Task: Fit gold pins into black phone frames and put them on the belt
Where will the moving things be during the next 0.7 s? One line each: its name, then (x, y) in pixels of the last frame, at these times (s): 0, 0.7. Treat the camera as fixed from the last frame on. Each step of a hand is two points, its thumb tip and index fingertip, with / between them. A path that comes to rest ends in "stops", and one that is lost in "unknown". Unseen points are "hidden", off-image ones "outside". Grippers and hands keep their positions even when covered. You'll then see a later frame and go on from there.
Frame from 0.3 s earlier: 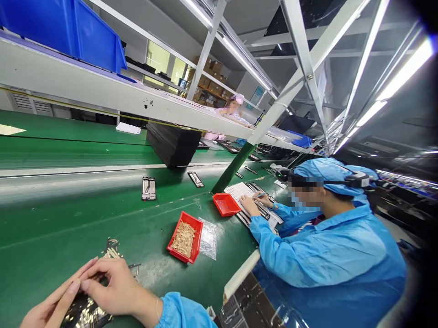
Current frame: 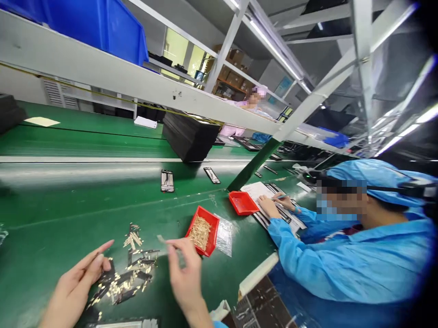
small flex strip with gold pins: (162, 240) (132, 295)
left hand: (106, 257)/(110, 246) (135, 306)/(134, 323)
right hand: (170, 247)/(165, 246) (142, 293)/(134, 294)

